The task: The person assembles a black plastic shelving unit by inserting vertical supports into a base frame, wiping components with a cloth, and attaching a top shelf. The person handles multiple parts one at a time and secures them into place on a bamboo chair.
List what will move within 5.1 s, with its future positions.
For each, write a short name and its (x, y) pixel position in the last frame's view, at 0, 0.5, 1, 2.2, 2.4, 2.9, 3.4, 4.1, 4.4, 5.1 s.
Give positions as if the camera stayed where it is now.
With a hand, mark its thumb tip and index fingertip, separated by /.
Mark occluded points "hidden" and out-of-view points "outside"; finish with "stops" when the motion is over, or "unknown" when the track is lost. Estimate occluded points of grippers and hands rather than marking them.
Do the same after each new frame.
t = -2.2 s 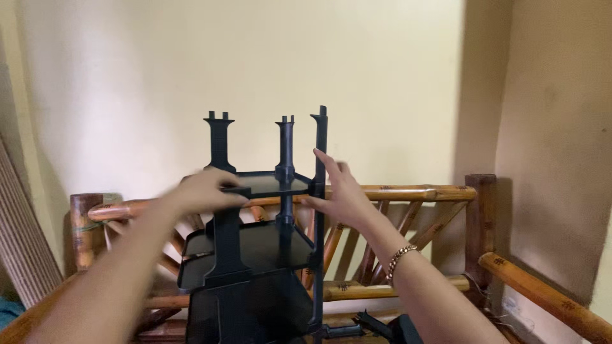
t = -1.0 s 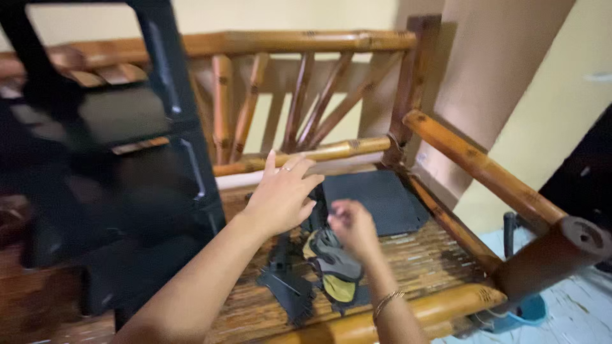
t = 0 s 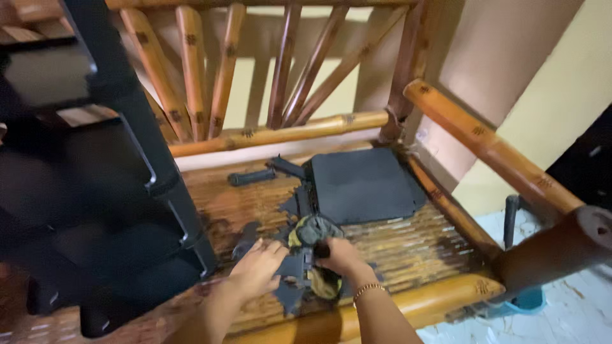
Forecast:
gray and yellow cloth: (318, 248) (319, 211) (296, 216) (286, 226) (276, 220) (278, 238) (276, 213) (282, 222) (286, 225) (294, 227)
black plastic pronged support post: (290, 264) (276, 225) (275, 236) (275, 234) (267, 227) (264, 235) (260, 225) (267, 217) (266, 210) (272, 208)
left hand: (275, 276)/(286, 252) (266, 215)/(278, 206) (281, 209)/(288, 214) (274, 219)/(279, 220) (267, 211)/(273, 210) (265, 224)/(269, 231) (259, 211)/(268, 206) (266, 227)/(278, 212) (266, 220)/(276, 202) (271, 206)/(271, 202)
right hand: (318, 264)/(326, 250) (351, 207)/(340, 192) (305, 201)/(309, 180) (291, 209)/(294, 191) (287, 212)/(293, 186) (281, 219)/(289, 213) (290, 210)/(291, 189) (293, 206)/(287, 195) (295, 200)/(291, 194) (308, 200)/(294, 197)

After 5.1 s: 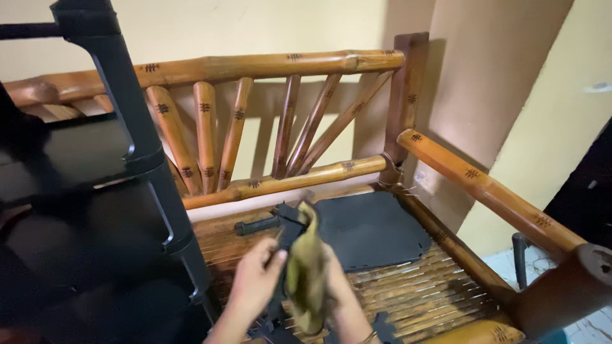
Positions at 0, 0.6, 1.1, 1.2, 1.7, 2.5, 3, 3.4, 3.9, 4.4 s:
gray and yellow cloth: (306, 272) (300, 274) (304, 266) (307, 273) (288, 283) (321, 290) (309, 260) (308, 267) (307, 291) (318, 275)
black plastic pronged support post: (284, 253) (282, 267) (276, 265) (274, 253) (279, 247) (306, 248) (301, 241) (279, 242) (288, 251) (287, 250)
left hand: (283, 252)/(283, 248) (286, 244)/(278, 247) (272, 226)/(272, 220) (262, 221)/(264, 215) (285, 239)/(281, 244) (316, 242)/(312, 226) (308, 230)/(307, 221) (272, 213)/(273, 213) (289, 229)/(289, 217) (286, 234)/(277, 245)
right hand: (318, 243)/(304, 241) (292, 247)/(284, 248) (295, 264)/(289, 258) (299, 271)/(290, 263) (302, 240)/(290, 250) (304, 251)/(303, 245) (310, 246)/(305, 236) (310, 258)/(308, 255) (302, 257)/(300, 256) (316, 247)/(317, 246)

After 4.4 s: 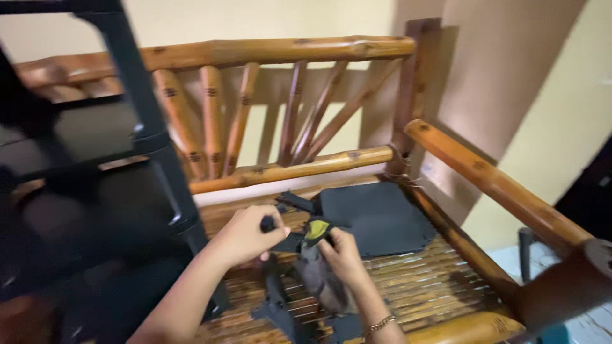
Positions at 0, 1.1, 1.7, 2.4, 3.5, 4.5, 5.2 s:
gray and yellow cloth: (320, 268) (307, 251) (313, 247) (328, 257) (296, 261) (323, 258) (315, 270)
black plastic pronged support post: (289, 242) (298, 244) (302, 230) (316, 234) (294, 237) (321, 248) (315, 221)
left hand: (288, 226)/(279, 237) (293, 226)/(298, 223) (288, 220)/(302, 217) (310, 227)/(321, 224) (285, 231)/(299, 226) (316, 260)/(316, 231) (296, 241)/(303, 218)
right hand: (319, 240)/(320, 238) (304, 226)/(306, 207) (313, 236)/(320, 203) (334, 218)/(338, 206) (310, 227)/(313, 206) (337, 227)/(331, 230) (312, 235)/(307, 239)

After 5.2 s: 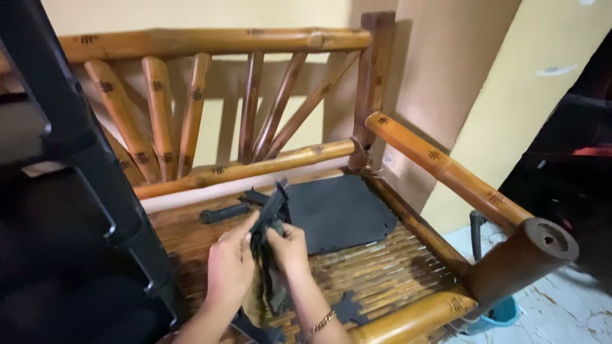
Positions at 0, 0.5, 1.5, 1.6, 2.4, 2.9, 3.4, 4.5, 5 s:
gray and yellow cloth: (271, 268) (287, 250) (259, 238) (274, 240) (238, 208) (215, 213) (268, 200) (267, 262) hidden
black plastic pronged support post: (267, 218) (273, 234) (233, 248) (248, 257) (192, 203) (173, 234) (187, 205) (170, 179) (176, 44)
left hand: (247, 240)/(254, 215) (254, 245)/(259, 227) (225, 236)/(244, 228) (243, 254)/(256, 244) (165, 222)/(179, 238) (180, 211)/(194, 199) (172, 183)/(170, 181) (131, 135)/(131, 165) outside
right hand: (267, 232)/(263, 236) (303, 209)/(299, 206) (265, 213)/(281, 207) (281, 205)/(292, 202) (233, 182)/(236, 170) (194, 181)/(207, 172) (326, 176)/(302, 153) (255, 243)/(267, 245) (136, 107)/(180, 80)

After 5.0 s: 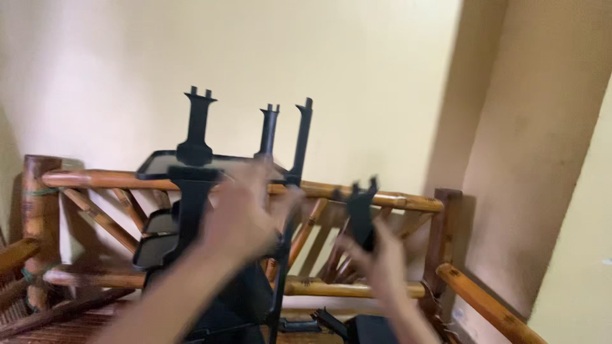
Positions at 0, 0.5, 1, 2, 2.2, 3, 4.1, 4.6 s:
black plastic shelving unit: (215, 263) (230, 269) (248, 268) (256, 269) (257, 270) (259, 270) (252, 270) (247, 271)
black plastic pronged support post: (361, 220) (351, 127) (384, 114) (334, 124) (304, 123) (276, 131) stops
left hand: (294, 195)/(271, 170) (222, 192)/(204, 171) (280, 200)/(266, 185) (288, 192)/(253, 150) (290, 193)/(254, 149) (267, 193)/(249, 201) (267, 203)/(254, 198) (269, 200)/(255, 193)
right hand: (341, 244)/(355, 233) (348, 139)/(347, 133) (377, 138)/(383, 123) (343, 131)/(318, 123) (312, 134)/(285, 127) (253, 130)/(275, 121) (257, 134)/(277, 132) (253, 133)/(270, 126)

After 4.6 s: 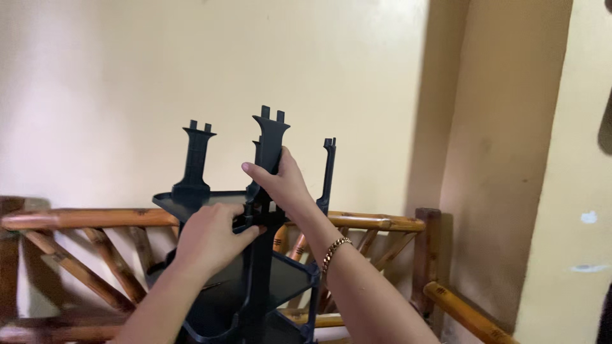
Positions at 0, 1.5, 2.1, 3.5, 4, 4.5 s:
black plastic shelving unit: (234, 304) (230, 300) (230, 300) (171, 302) (181, 297) (203, 323)
black plastic pronged support post: (268, 160) (265, 167) (266, 169) (178, 161) (241, 191) (159, 198)
left hand: (262, 231)/(247, 224) (260, 232)/(245, 216) (257, 232)/(242, 226) (206, 205)/(165, 177) (248, 242)/(216, 208) (182, 244)/(144, 209)
right hand: (244, 164)/(260, 156) (250, 180)/(262, 175) (252, 177)/(263, 174) (235, 277)/(238, 273) (313, 210)/(333, 203) (287, 232)/(312, 220)

